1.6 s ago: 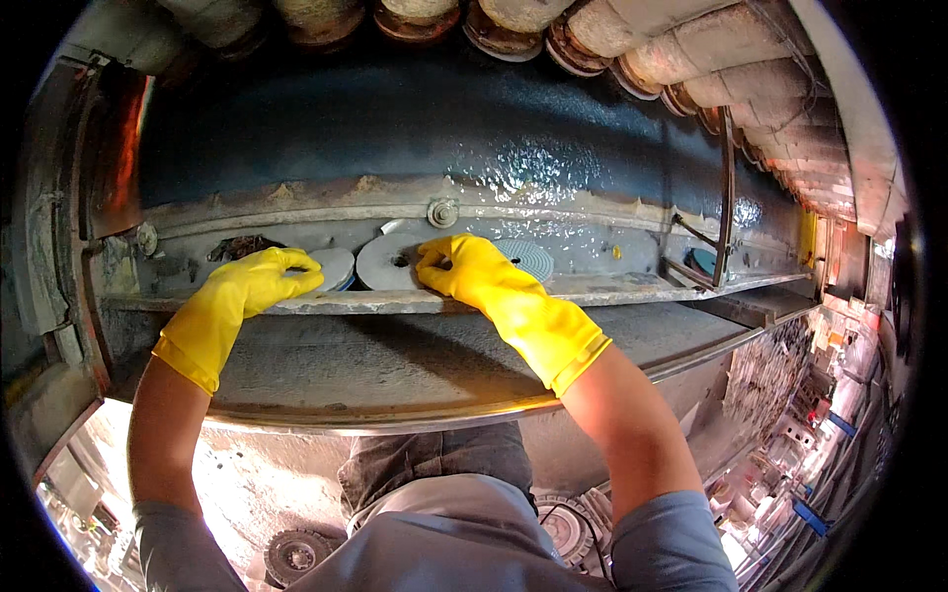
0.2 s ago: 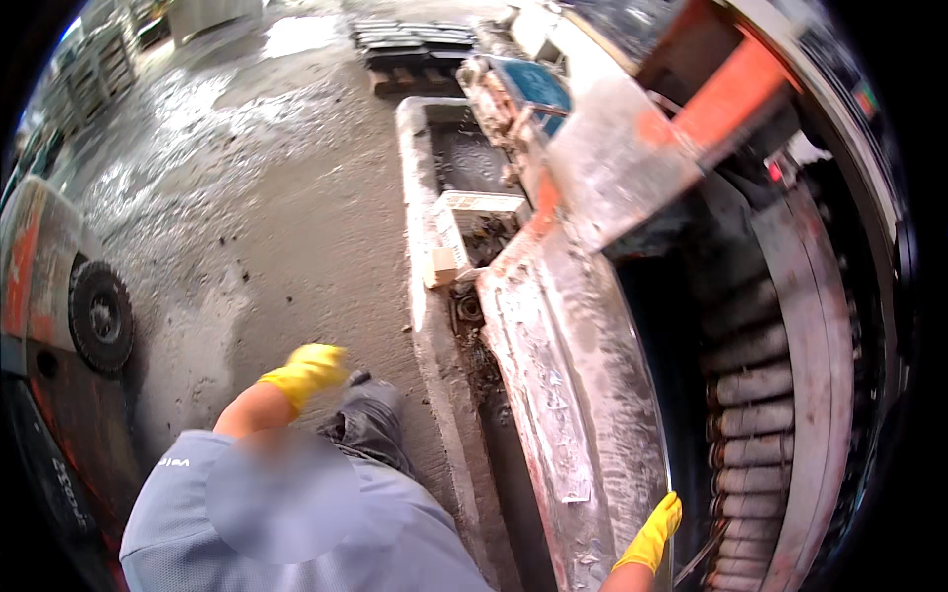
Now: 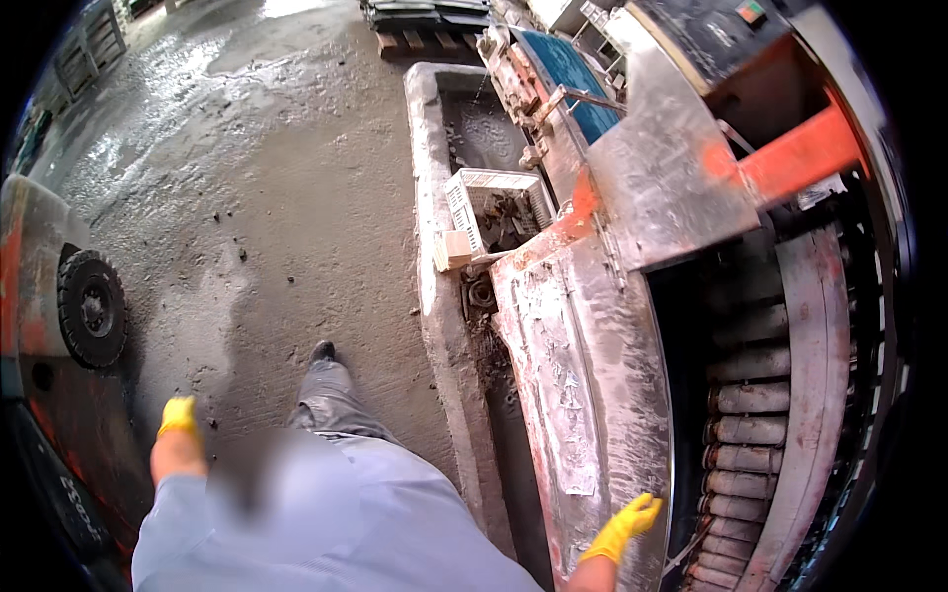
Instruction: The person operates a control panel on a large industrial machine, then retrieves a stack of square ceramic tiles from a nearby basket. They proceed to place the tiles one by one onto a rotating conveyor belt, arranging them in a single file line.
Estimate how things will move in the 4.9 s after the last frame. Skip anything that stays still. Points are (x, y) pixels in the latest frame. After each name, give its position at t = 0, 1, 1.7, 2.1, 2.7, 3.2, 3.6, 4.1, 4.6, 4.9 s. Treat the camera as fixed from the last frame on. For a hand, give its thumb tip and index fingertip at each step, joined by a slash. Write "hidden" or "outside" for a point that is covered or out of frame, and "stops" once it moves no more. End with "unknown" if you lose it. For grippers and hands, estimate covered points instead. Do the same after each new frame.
stack of square beige tiles: (452, 250) (452, 250) (483, 275) (478, 273) (425, 274) (411, 308) (447, 356) (660, 427) (710, 402) (687, 401)
left hand: (217, 401)/(210, 402) (426, 246)/(418, 255) (458, 267)/(462, 283) (462, 265)/(469, 274) (420, 248)/(418, 260) (438, 271)/(438, 294) (487, 317)/(482, 348) (654, 359)/(636, 393) (695, 362)/(673, 378) (694, 381)/(674, 393)
right hand: (654, 499)/(665, 504) (514, 271)/(513, 278) (500, 257)/(496, 260) (491, 249)/(480, 259) (458, 254)/(436, 265) (471, 313)/(444, 308) (508, 373)/(479, 351) (706, 482)/(672, 458) (738, 413)/(712, 406) (731, 421)/(704, 412)

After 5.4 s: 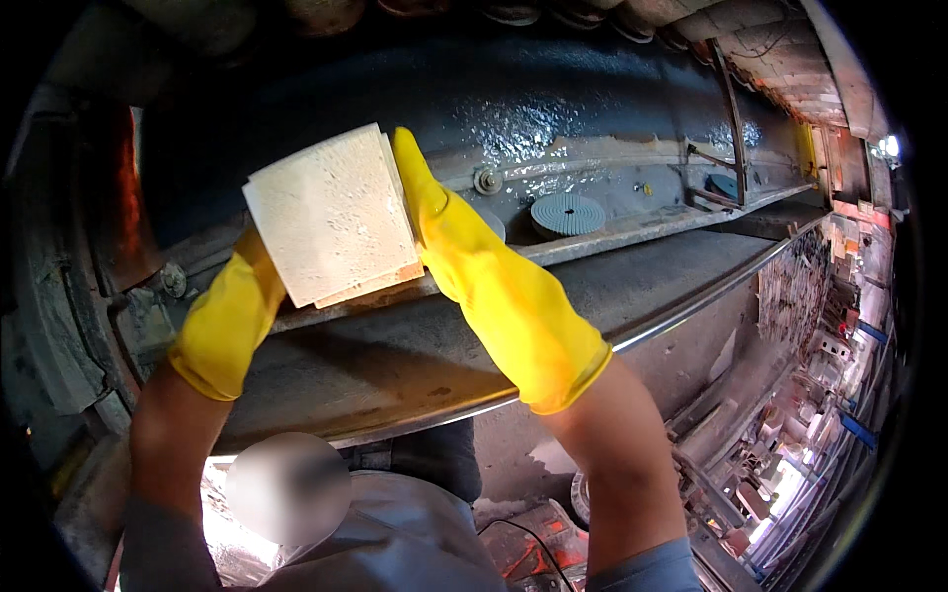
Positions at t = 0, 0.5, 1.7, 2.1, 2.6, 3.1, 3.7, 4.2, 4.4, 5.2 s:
stack of square beige tiles: (335, 216) (364, 217) (357, 189) (351, 192) (365, 201) (366, 199) (368, 202) (363, 203) (351, 195) (366, 204)
square beige tile: hidden hidden (342, 167) (244, 167) (226, 213) (231, 174) (213, 195) (196, 169) stops
square beige tile: hidden hidden hidden hidden hidden hidden hidden (339, 173) (328, 170) (196, 134)
left hand: (331, 183)/(353, 203) (331, 163)/(352, 183) (334, 237)/(342, 137) (237, 222)/(262, 181) (180, 200)/(263, 200) (244, 213)/(224, 154) (218, 239)/(213, 172) (334, 247)/(350, 145) (323, 246)/(339, 147) (195, 188)/(202, 126)
right hand: (404, 149)/(371, 172) (424, 161)/(386, 175) (391, 162)/(395, 157) (388, 168)/(404, 163) (391, 177)/(407, 166) (393, 176)/(408, 167) (393, 180)/(406, 171) (409, 183)/(404, 180) (399, 171)/(399, 165) (410, 178)/(410, 170)

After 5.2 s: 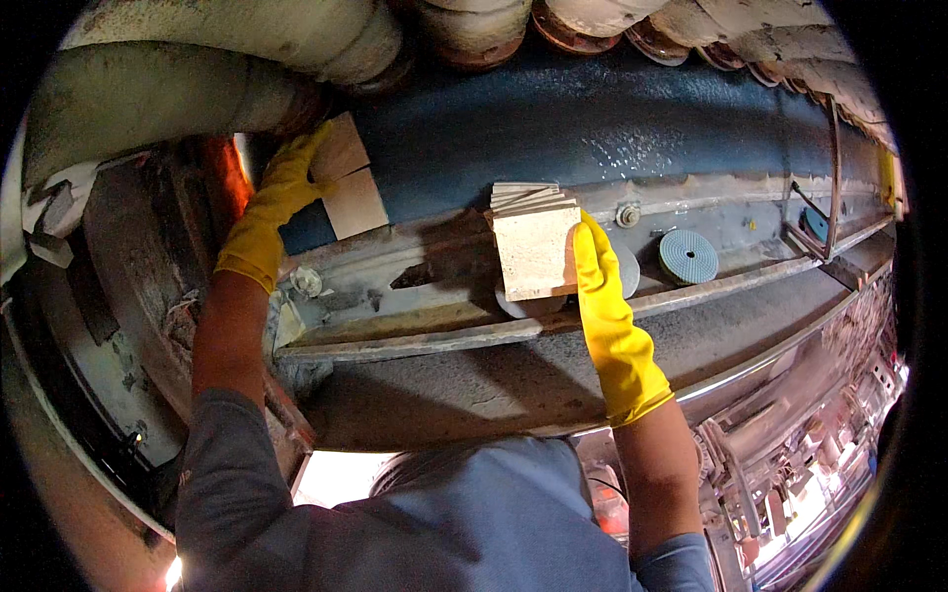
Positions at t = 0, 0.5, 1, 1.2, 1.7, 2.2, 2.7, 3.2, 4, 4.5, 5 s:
square beige tile: (335, 148) (334, 144) (336, 149) (339, 148) (399, 125) stops
square beige tile: hidden hidden hidden hidden hidden hidden (548, 250) (465, 210) (347, 202) (330, 151) (379, 111)
left hand: (326, 187)/(326, 124) (325, 182)/(328, 121) (323, 180)/(329, 127) (328, 174)/(333, 124) (388, 189)/(357, 146) (428, 175)/(398, 131) (512, 291)/(537, 213) (458, 273)/(442, 197) (290, 208)/(353, 199) (294, 159)/(328, 153) (348, 110)/(358, 114)

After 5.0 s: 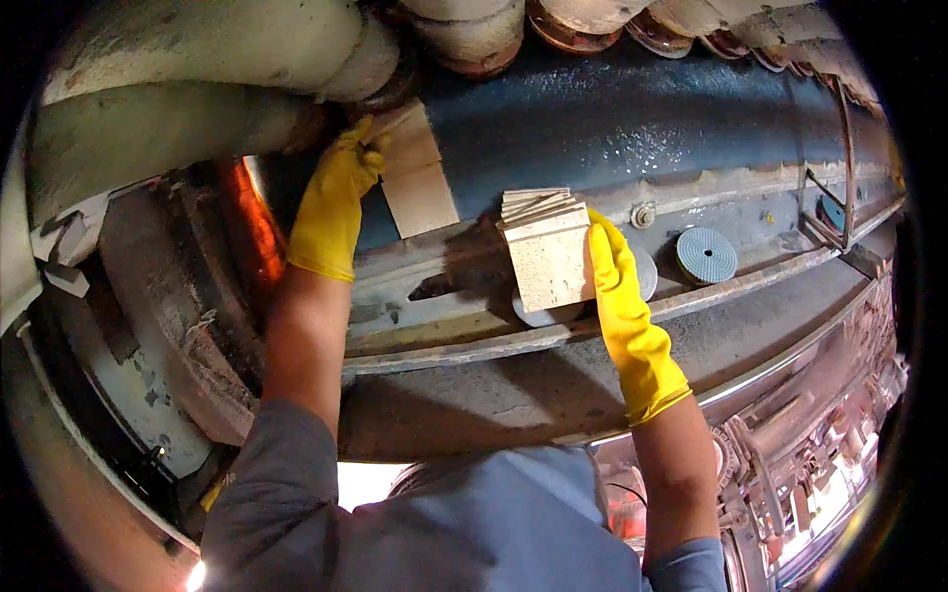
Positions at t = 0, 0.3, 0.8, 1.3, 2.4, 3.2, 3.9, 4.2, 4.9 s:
square beige tile: (388, 121) (379, 117) (392, 107) (396, 98) (396, 98) (396, 98) hidden hidden hidden
square beige tile: hidden hidden hidden hidden hidden hidden hidden (552, 265) (422, 245)
left hand: (357, 122)/(368, 125) (380, 138)/(372, 126) (361, 135)/(356, 131) (439, 232)/(394, 186) (426, 147)/(368, 114) (466, 175)/(431, 114) (492, 219)/(485, 166) (531, 310)/(545, 244) (385, 252)/(399, 235)

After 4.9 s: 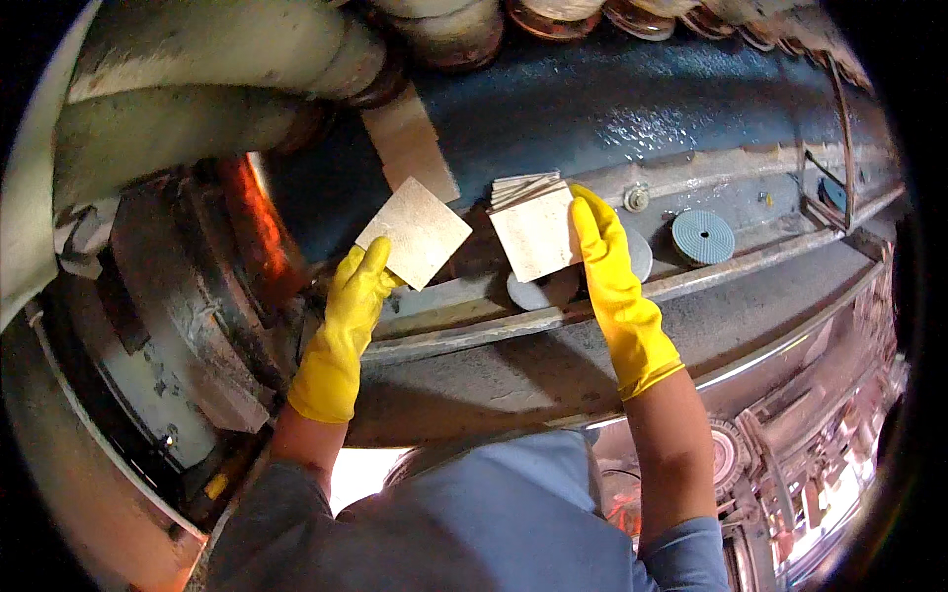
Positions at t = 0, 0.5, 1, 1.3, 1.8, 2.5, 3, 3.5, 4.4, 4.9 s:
square beige tile: (415, 232) (346, 199) (337, 188) (334, 164) (338, 128) (345, 119) stops
left hand: (380, 241)/(394, 225) (334, 205)/(329, 198) (363, 217)/(326, 190) (359, 189)/(328, 163) (354, 133)/(342, 129) (350, 123)/(341, 111) (381, 150)/(358, 126) (389, 97)/(375, 75) (457, 208)/(440, 166) (518, 242)/(505, 245)
right hand: (576, 210)/(573, 192) (586, 210)/(576, 195) (587, 209)/(578, 195) (593, 210)/(581, 197) (597, 210)/(587, 197) (596, 211)/(581, 198) (590, 209)/(580, 194) (580, 212)/(572, 196) stops

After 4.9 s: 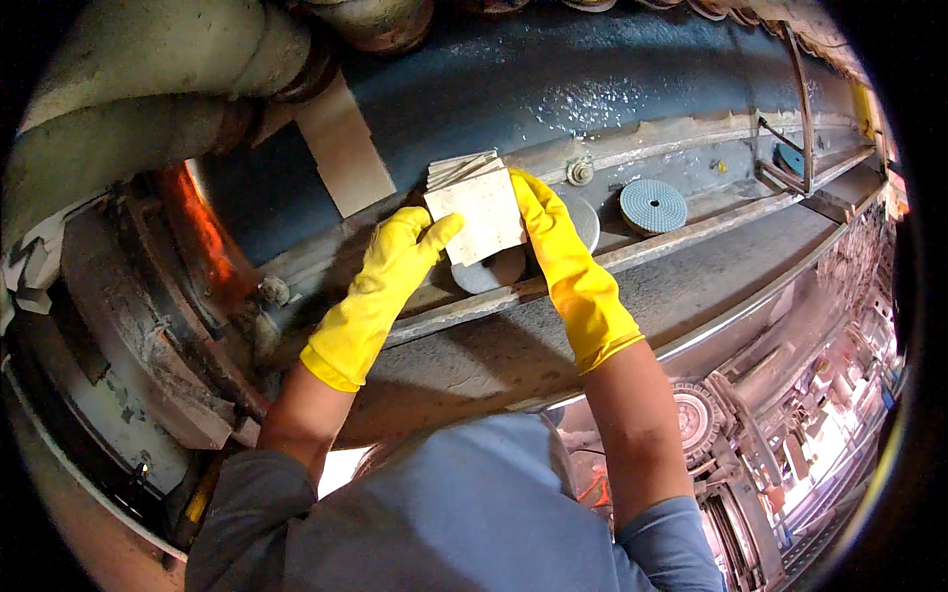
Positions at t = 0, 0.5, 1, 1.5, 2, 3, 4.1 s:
square beige tile: (477, 219) (473, 220) (447, 235) (457, 226) (402, 229) (286, 159) (287, 155)
left hand: (458, 225)/(446, 229) (477, 240)/(465, 242) (411, 248)/(430, 213) (414, 237)/(406, 203) (373, 232)/(374, 220) (248, 178)/(251, 170) (299, 188)/(276, 158)

